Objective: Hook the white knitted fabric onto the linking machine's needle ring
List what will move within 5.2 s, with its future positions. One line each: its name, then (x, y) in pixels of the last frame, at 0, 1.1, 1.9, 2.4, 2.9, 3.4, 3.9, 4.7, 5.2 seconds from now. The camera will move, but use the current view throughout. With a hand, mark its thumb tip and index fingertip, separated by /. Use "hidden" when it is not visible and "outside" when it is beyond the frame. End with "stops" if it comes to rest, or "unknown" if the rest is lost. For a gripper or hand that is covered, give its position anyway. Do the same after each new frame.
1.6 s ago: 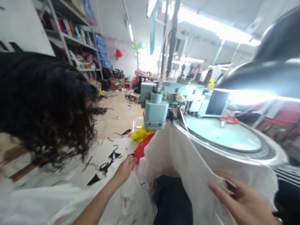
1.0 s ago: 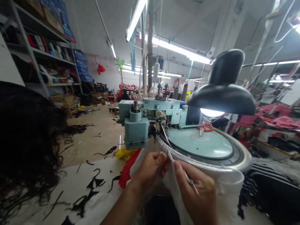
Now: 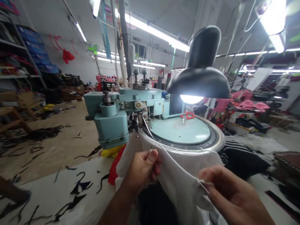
white knitted fabric: (178, 184) (186, 183) (190, 185) (190, 185) (191, 179) (195, 176) (199, 174) (197, 174) (180, 184)
white-handled pronged tool: (154, 150) (170, 157) (175, 161) (182, 156) (190, 141) (196, 133) (199, 135) (201, 136) (159, 156)
left hand: (156, 150)/(159, 165) (177, 155)/(176, 171) (181, 156)/(180, 173) (190, 159)/(186, 176) (200, 153)/(194, 153) (198, 148)/(197, 151) (203, 149)/(197, 150) (208, 151)/(198, 150) (168, 149)/(169, 145)
right hand: (204, 184)/(202, 187) (200, 159)/(198, 163) (203, 164)/(200, 163) (204, 159)/(207, 165) (211, 164)/(208, 159) (216, 156)/(215, 156) (217, 156)/(215, 157) (212, 154)/(208, 159) (190, 172)/(184, 168)

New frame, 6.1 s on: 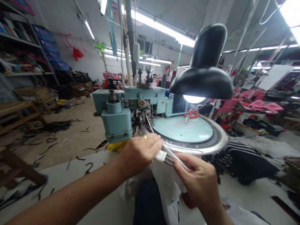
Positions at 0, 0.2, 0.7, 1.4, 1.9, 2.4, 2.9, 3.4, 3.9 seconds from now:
white knitted fabric: (165, 181) (166, 182) (165, 181) (168, 176) (174, 178) (172, 176) (173, 176) (176, 179) (178, 184)
white-handled pronged tool: (164, 157) (159, 161) (161, 155) (163, 148) (165, 151) (162, 147) (162, 146) (172, 164) (179, 166)
left hand: (159, 146)/(162, 143) (157, 148)/(162, 144) (158, 148)/(163, 146) (161, 146)/(160, 158) (167, 153)/(168, 163) (163, 149)/(165, 159) (170, 151)/(169, 166) (174, 151)/(176, 147) (180, 152)/(181, 151)
right hand: (175, 159)/(171, 158) (179, 158)/(174, 159) (179, 157)/(175, 162) (181, 157)/(178, 158) (185, 158)/(180, 158) (185, 157)/(181, 161) (187, 158)/(187, 160) (187, 159)/(184, 160) (186, 157)/(185, 157)

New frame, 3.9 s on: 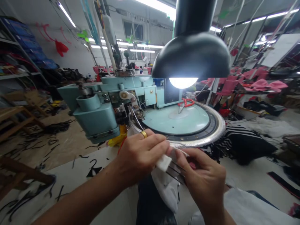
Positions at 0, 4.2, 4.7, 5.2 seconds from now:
white knitted fabric: (166, 186) hidden hidden (200, 135)
white-handled pronged tool: (167, 166) hidden hidden (195, 160)
small white plastic basket: hidden outside outside (247, 163)
small black speaker: hidden hidden outside (253, 166)
small black speaker: hidden hidden outside (240, 149)
right hand: (178, 154)/(176, 154) outside outside (248, 146)/(246, 148)

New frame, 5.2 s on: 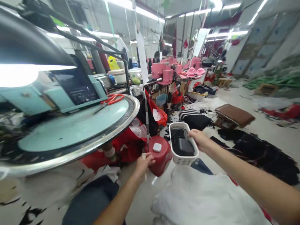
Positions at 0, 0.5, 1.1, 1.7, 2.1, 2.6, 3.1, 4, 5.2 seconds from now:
white-handled pronged tool: (144, 157) (149, 155) (162, 143) (160, 142) (160, 140) (158, 136) (156, 133) hidden (155, 144)
small white plastic basket: (183, 145) (171, 140) (165, 143) (165, 146) (164, 147) (164, 146) (166, 146) (164, 149) (162, 147)
small black speaker: (184, 147) (175, 145) (169, 149) (168, 149) (168, 150) (169, 149) (167, 152) (167, 152) (169, 147)
small black speaker: (178, 134) (169, 137) (163, 140) (161, 146) (161, 145) (160, 144) (159, 141) (158, 147) (159, 147)
left hand: (152, 155)/(152, 154) (152, 157)/(148, 151) (163, 145)/(160, 137) (159, 146)/(161, 140) (158, 147)/(161, 139) (160, 141)/(158, 137) (159, 136)/(156, 138) (155, 145)/(153, 144) (157, 147)/(155, 146)
right hand: (182, 130)/(182, 132) (171, 133)/(171, 134) (164, 137)/(163, 137) (162, 140)/(161, 140) (164, 145)/(164, 145) (164, 143)/(164, 144) (159, 147)/(158, 136) (166, 150)/(165, 147) (170, 151)/(166, 143)

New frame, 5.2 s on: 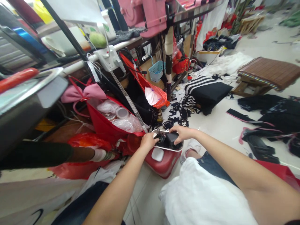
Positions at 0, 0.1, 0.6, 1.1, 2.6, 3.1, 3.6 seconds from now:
white-handled pronged tool: (155, 135) (156, 135) (161, 135) hidden (140, 131) hidden hidden
small black speaker: (173, 139) (173, 140) (173, 139) (179, 121) hidden hidden hidden
small black speaker: (161, 139) (162, 139) (164, 140) (161, 141) (144, 142) hidden hidden
left hand: (158, 139)/(156, 137) (161, 140)/(159, 136) (165, 144)/(161, 133) (160, 139)/(158, 135) (150, 141)/(149, 129) unknown
right hand: (175, 145)/(169, 133) (176, 146)/(168, 135) (176, 144)/(170, 134) (184, 108)/(179, 116) unknown

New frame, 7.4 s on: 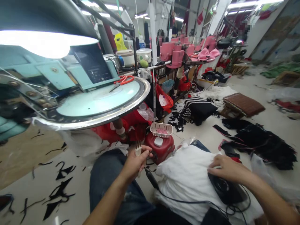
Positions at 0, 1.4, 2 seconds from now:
white-handled pronged tool: (138, 151) (189, 152) (178, 134)
black speaker cable: (187, 201) (206, 145) (192, 134)
left hand: (150, 150)/(149, 150) (198, 154)/(192, 148) (188, 133)/(188, 141)

